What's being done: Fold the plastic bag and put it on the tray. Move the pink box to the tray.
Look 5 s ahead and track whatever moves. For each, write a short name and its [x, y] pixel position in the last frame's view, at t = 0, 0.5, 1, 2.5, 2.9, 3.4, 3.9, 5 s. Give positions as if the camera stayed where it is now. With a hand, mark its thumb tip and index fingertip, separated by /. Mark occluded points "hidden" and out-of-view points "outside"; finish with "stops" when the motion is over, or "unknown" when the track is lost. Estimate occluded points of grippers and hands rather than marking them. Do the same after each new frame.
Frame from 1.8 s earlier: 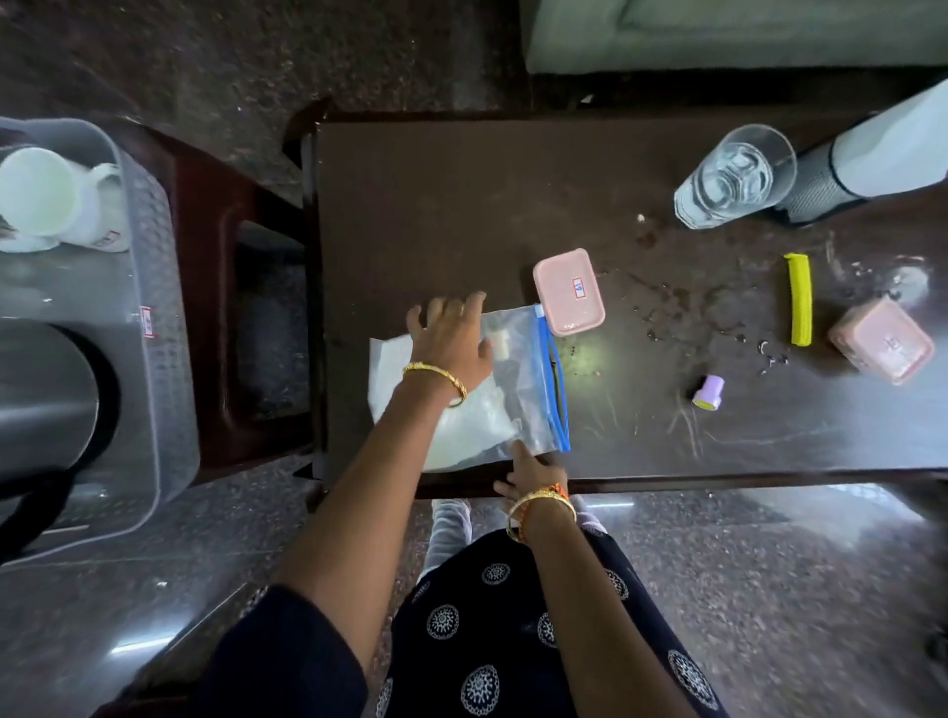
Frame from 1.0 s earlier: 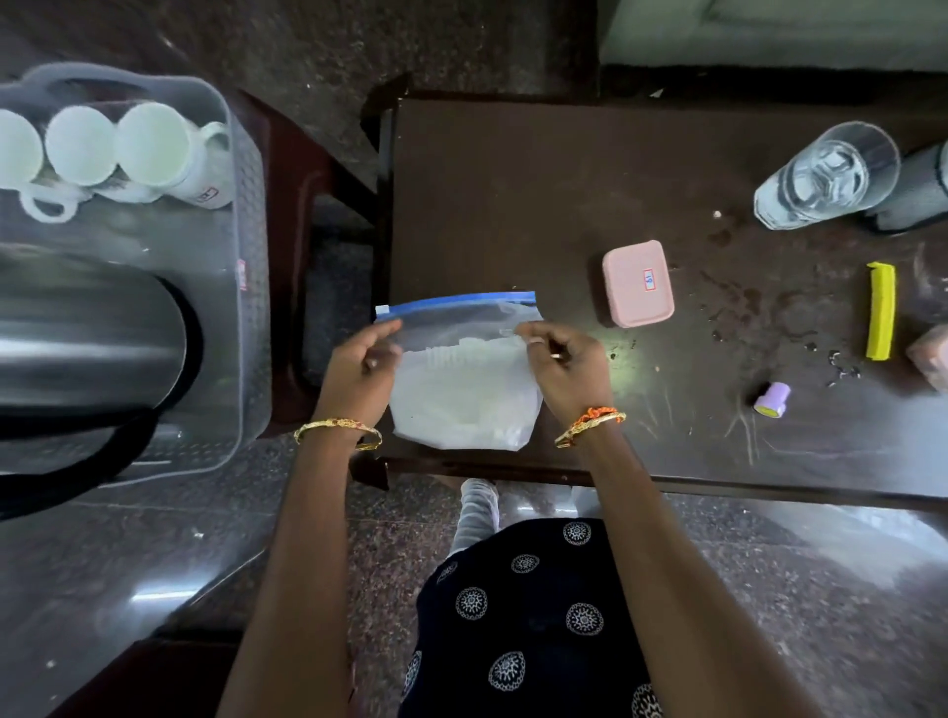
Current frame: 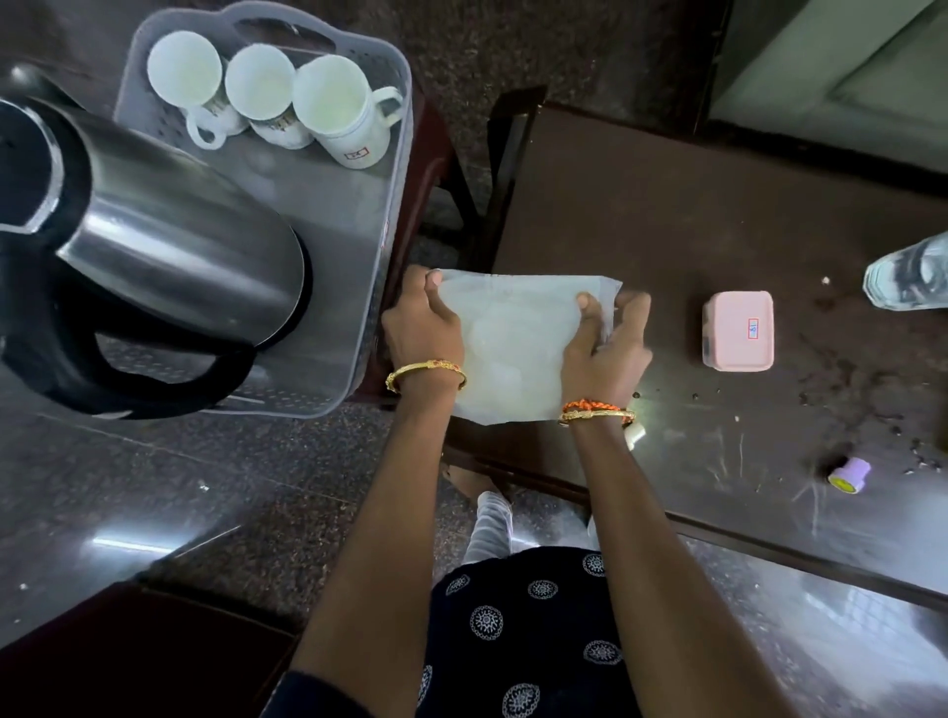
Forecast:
clear zip bag with white contents: [517, 345] [463, 108] [253, 94] [237, 98] stops
pink lidded box: [739, 330] [739, 330] [739, 330] [739, 330] [739, 330] [739, 330] [771, 344] [339, 290]
pink lidded box: outside outside outside outside outside outside outside [412, 179]
left hand: [423, 272]/[431, 274] [403, 264]/[450, 283] [390, 237]/[372, 235] [482, 202]/[463, 180] [706, 353]/[683, 353] [740, 371]/[717, 380] [767, 371]/[751, 373] [308, 338]/[306, 338]
right hand: [592, 296]/[604, 310] [559, 29]/[575, 50] [274, 20]/[329, 9] [621, 169]/[610, 229] [800, 390]/[797, 427] outside outside [452, 185]/[471, 215]

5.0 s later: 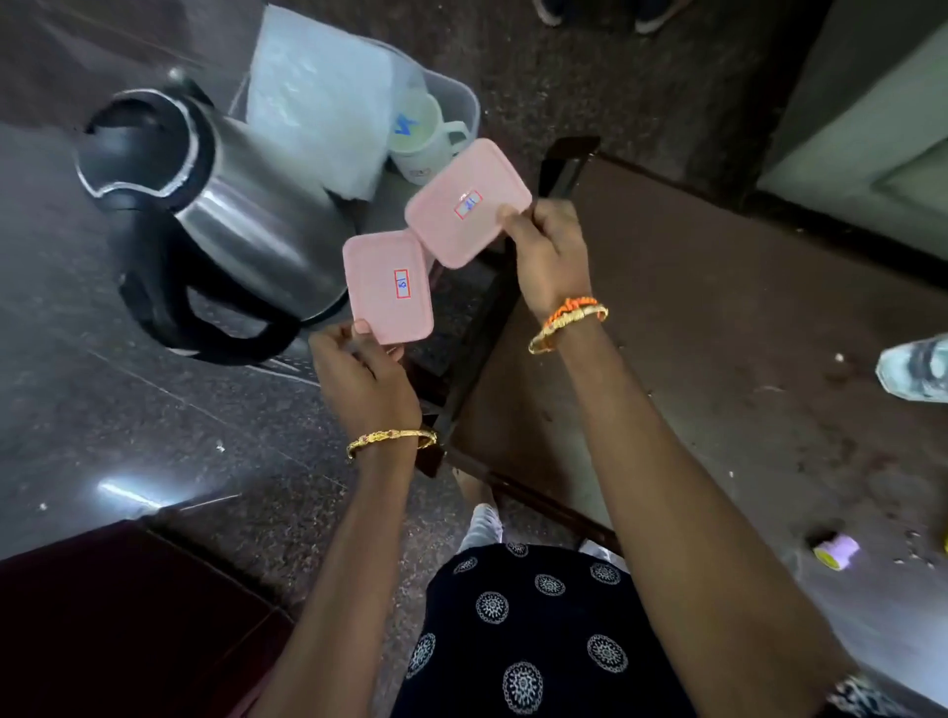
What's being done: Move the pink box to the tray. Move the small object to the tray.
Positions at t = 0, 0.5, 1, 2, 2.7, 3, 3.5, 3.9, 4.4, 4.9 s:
pink lidded box: [388, 286] [366, 293] [392, 252] [410, 195] stops
pink lidded box: [468, 203] [436, 197] [408, 192] hidden [410, 241] stops
small purple stamp: [837, 552] [837, 552] [837, 552] [837, 552] [837, 552] [837, 552] [850, 562] [824, 506] [642, 361] [382, 270]
small white stamp: [638, 492] [638, 492] [638, 492] [638, 492] [638, 492] [638, 492] [692, 503] [744, 474] [572, 353] [370, 303]
left hand: [354, 320]/[352, 321] [327, 313]/[327, 319] [347, 266]/[351, 276] [373, 213]/[354, 211] [539, 294]/[530, 290] [678, 442]/[648, 417] [713, 518]/[715, 477] [761, 484]/[769, 458] [582, 360]/[568, 332] [377, 302]/[360, 287]

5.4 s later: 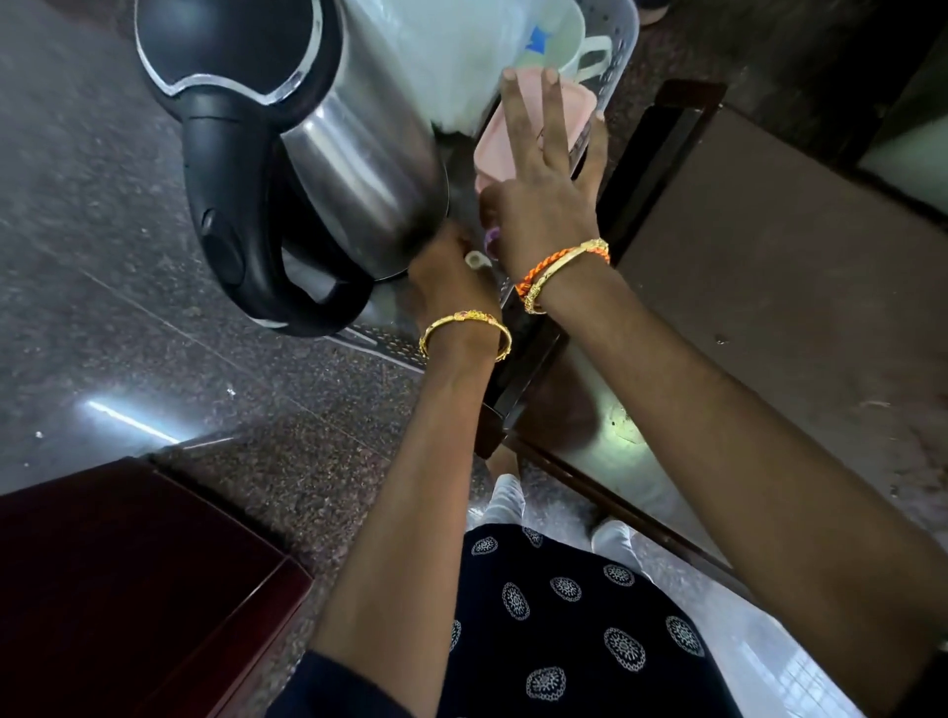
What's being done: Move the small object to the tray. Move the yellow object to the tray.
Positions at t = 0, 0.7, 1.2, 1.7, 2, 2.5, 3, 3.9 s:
small purple stamp: [492, 241] [511, 245] [511, 245] [511, 245] [511, 245] [511, 245] [511, 245] hidden
yellow bag clip: outside outside outside outside outside [813, 451] [549, 291] [424, 272]
left hand: [467, 260]/[472, 243] [576, 286]/[572, 275] [814, 454]/[799, 459] [901, 504]/[878, 507] [897, 484]/[874, 488] [705, 433]/[693, 433] [488, 366]/[501, 369] [430, 309]/[443, 333]
right hand: [499, 190]/[485, 186] [663, 289]/[657, 291] [914, 548]/[896, 545] outside outside [785, 486]/[793, 477] [613, 315]/[606, 286] [483, 232]/[457, 215]

